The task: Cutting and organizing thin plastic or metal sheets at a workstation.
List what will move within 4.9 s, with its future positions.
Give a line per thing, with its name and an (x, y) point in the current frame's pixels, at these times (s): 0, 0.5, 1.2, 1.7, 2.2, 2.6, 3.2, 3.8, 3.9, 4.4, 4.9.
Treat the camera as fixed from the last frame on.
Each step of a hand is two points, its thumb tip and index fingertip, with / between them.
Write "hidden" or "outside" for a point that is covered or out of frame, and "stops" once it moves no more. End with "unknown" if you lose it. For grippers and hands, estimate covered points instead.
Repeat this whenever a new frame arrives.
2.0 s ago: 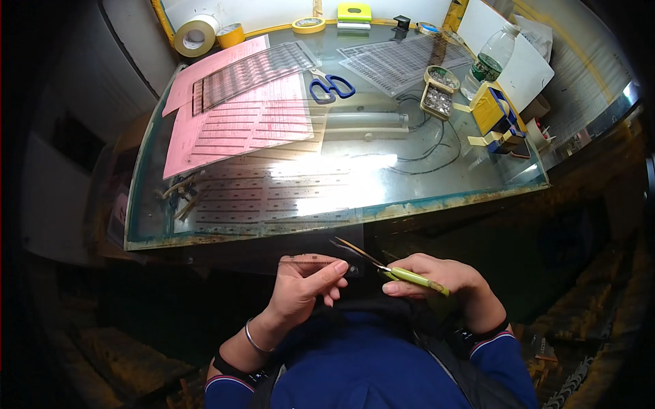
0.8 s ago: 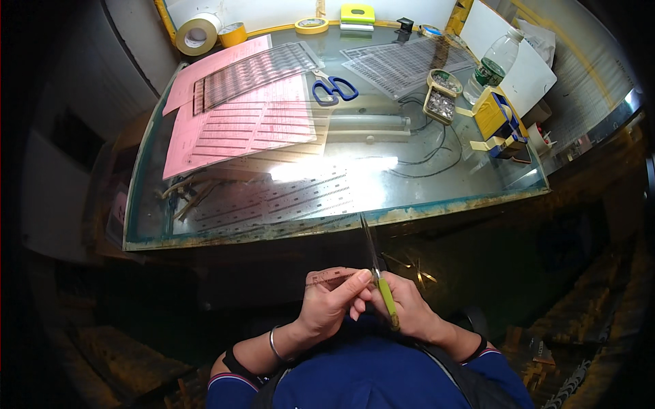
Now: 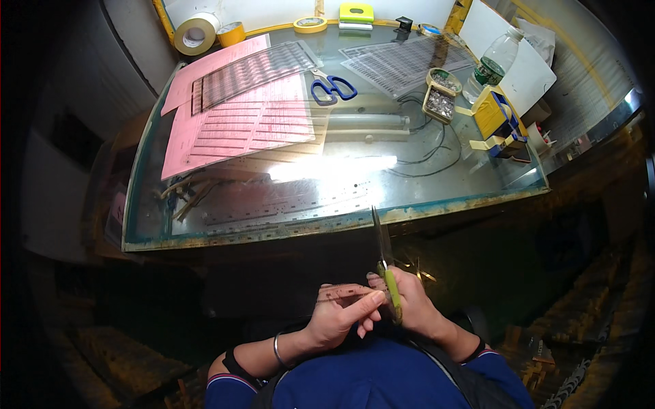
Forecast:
green-handled scissors: (386, 268) (392, 257) (420, 234) (451, 247) (452, 223) (439, 222) (419, 234) (421, 230) (427, 234) (409, 250) (400, 260)
clear film sheet with dotted rows: (294, 248) (304, 254) (340, 252) (324, 174) (249, 147) stops
black-bordered printed film sheet: (257, 74) (257, 74) (257, 74) (257, 74) (257, 74) (249, 70) (224, 84) (203, 62) (211, 79) (286, 190) (291, 201)
left hand: (376, 296)/(382, 301) (384, 306)/(390, 310) (415, 310)/(422, 330) (237, 228)/(239, 230) (202, 115)/(179, 113) (194, 90)/(187, 95) (175, 115)/(173, 116) (148, 107)/(150, 108) (143, 135)/(147, 134) (241, 256)/(225, 240) (370, 222)/(379, 229)
right hand: (372, 285)/(375, 287) (375, 271)/(381, 281) (429, 242)/(399, 246) (418, 254)/(416, 255) (425, 226)/(419, 237) (409, 231)/(407, 238) (388, 250)/(390, 253) (393, 245)/(395, 248) (396, 247)/(397, 250) (392, 263)/(380, 265) (391, 268)/(370, 276)

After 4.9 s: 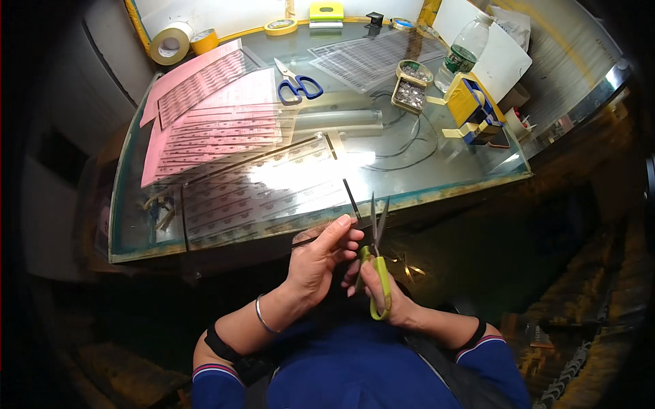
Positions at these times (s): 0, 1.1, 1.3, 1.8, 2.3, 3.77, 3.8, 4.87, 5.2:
green-handled scissors: (376, 255) (363, 277) (363, 275) (365, 271) (374, 261) (377, 258) (377, 258) (382, 251) (387, 247)
black-bordered printed film sheet: (264, 202) (248, 209) (250, 210) (258, 224) (275, 244) (273, 236) (273, 237) (282, 248) (265, 236)
left hand: (340, 218)/(352, 224) (336, 246)/(336, 255) (336, 248)/(338, 257) (346, 269)/(345, 279) (359, 287)/(357, 300) (357, 287)/(357, 298) (357, 287)/(358, 298) (365, 300)/(361, 314) (345, 304)/(339, 313)
right hand: (366, 263)/(347, 273) (349, 292)/(362, 299) (348, 292)/(363, 301) (350, 284)/(361, 296) (356, 276)/(365, 284) (365, 270)/(362, 279) (365, 270)/(361, 279) (367, 262)/(368, 275) (374, 259)/(379, 277)

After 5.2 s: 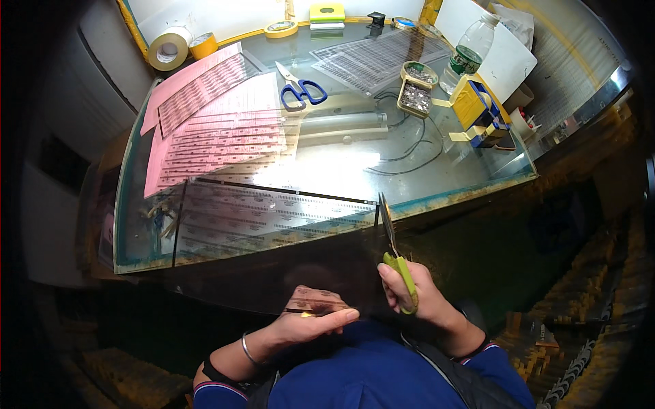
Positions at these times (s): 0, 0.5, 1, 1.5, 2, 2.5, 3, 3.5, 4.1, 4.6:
green-handled scissors: (396, 255) (412, 260) (409, 263) (379, 289) (371, 287) (374, 278) (365, 279) (366, 279) (374, 273) (377, 266)
black-bordered printed film sheet: (273, 245) (256, 234) (258, 228) (253, 226) (255, 229) (253, 233) (254, 240) (259, 241) (271, 252) (281, 259)
left hand: (355, 313)/(349, 321) (323, 321)/(310, 324) (315, 322)/(304, 326) (311, 275)/(319, 284) (321, 283)/(326, 289) (333, 272)/(338, 279) (342, 264)/(351, 271) (350, 270)/(359, 279) (362, 284)/(368, 296) (372, 296)/(378, 306)
right hand: (383, 267)/(388, 285) (406, 277)/(422, 291) (398, 281)/(417, 295) (375, 305)/(390, 310) (365, 306)/(387, 311) (365, 297)/(390, 307) (354, 295)/(366, 309) (357, 293)/(366, 302) (361, 290)/(368, 296) (363, 280)/(370, 290)

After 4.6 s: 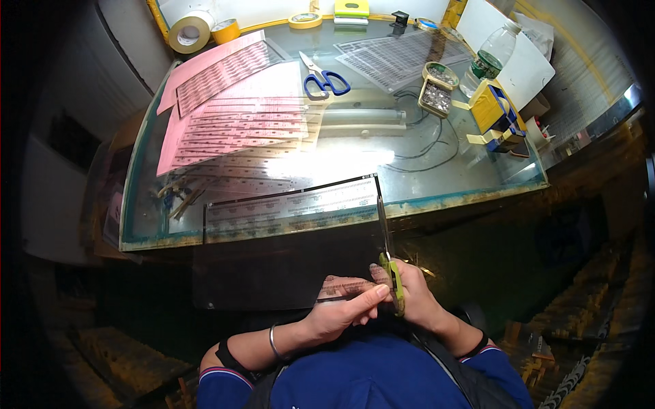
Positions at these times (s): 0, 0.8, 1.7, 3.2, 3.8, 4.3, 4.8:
green-handled scissors: (389, 260) (396, 239) (452, 229) (384, 258) (382, 275) (382, 271) (389, 264)
black-bordered printed film sheet: (294, 245) (314, 248) (296, 207) (293, 209) (268, 210) (272, 218) (286, 237)
left hand: (383, 289)/(387, 300) (397, 296)/(405, 312) (208, 214)/(211, 224) (373, 234)/(374, 240) (352, 250)/(352, 253) (358, 265)/(359, 269) (372, 284)/(371, 290)
right hand: (375, 273)/(380, 283) (374, 250)/(374, 259) (417, 240)/(414, 240) (369, 274)/(358, 258) (367, 293)/(383, 303) (367, 285)/(380, 299) (374, 278)/(380, 287)

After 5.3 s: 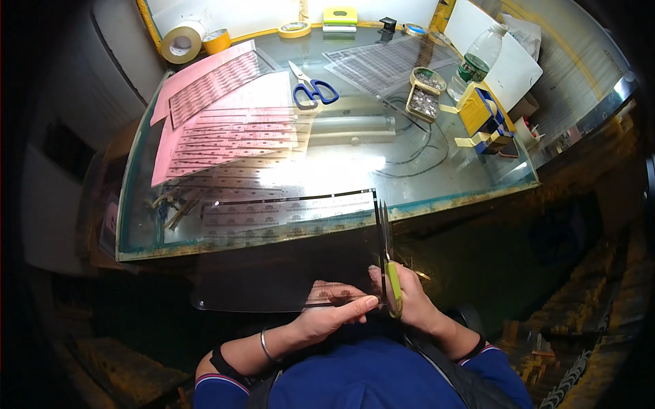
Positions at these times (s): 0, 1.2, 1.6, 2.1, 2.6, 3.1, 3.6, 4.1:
green-handled scissors: (389, 261) (428, 253) (378, 284) (377, 284) (375, 274) (369, 275) (372, 273) (378, 266)
black-bordered printed film sheet: (287, 253) (255, 234) (259, 227) (259, 227) (259, 228) (265, 230) (273, 244) (281, 253)
left hand: (373, 301)/(371, 308) (328, 295)/(326, 304) (324, 275)/(328, 283) (329, 283)/(327, 288) (336, 266)/(339, 274) (349, 260)/(353, 268) (360, 275)/(363, 285) (369, 288)/(371, 298)
right hand: (373, 272)/(380, 285) (411, 273)/(416, 284) (375, 301)/(390, 308) (372, 304)/(395, 307) (362, 294)/(383, 305) (357, 288)/(367, 302) (361, 288)/(368, 296) (365, 286)/(367, 281)

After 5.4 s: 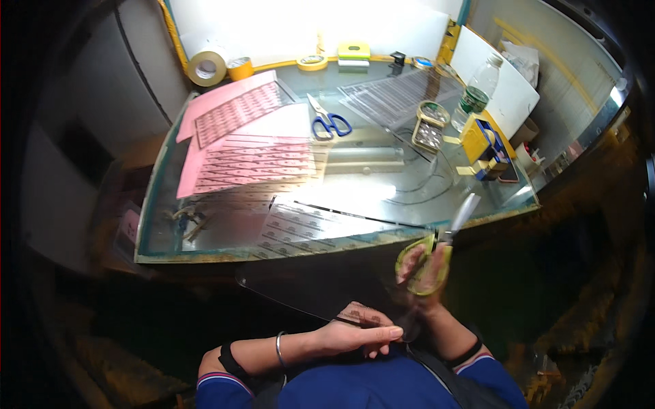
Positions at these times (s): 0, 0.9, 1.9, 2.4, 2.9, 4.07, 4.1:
green-handled scissors: (442, 243) (422, 278) (409, 273) (403, 279) (383, 286) (380, 296) (381, 296)
black-bordered printed film sheet: (333, 261) (258, 179) stops
black-bordered printed film sheet: (239, 112) (239, 112) (255, 145) (284, 223) (296, 231) (277, 231) (277, 232)
left hand: (396, 329)/(393, 341) (200, 149)/(185, 152) (177, 183)/(183, 186) (330, 297)/(331, 285) (370, 253)/(373, 260) (357, 268)/(357, 274) (357, 269)/(357, 275)
right hand: (436, 247)/(414, 249) (393, 291)/(394, 293) (382, 288)/(385, 290) (386, 289)/(377, 293) (370, 299)/(360, 293) (367, 308)/(378, 319) (367, 308)/(379, 320)

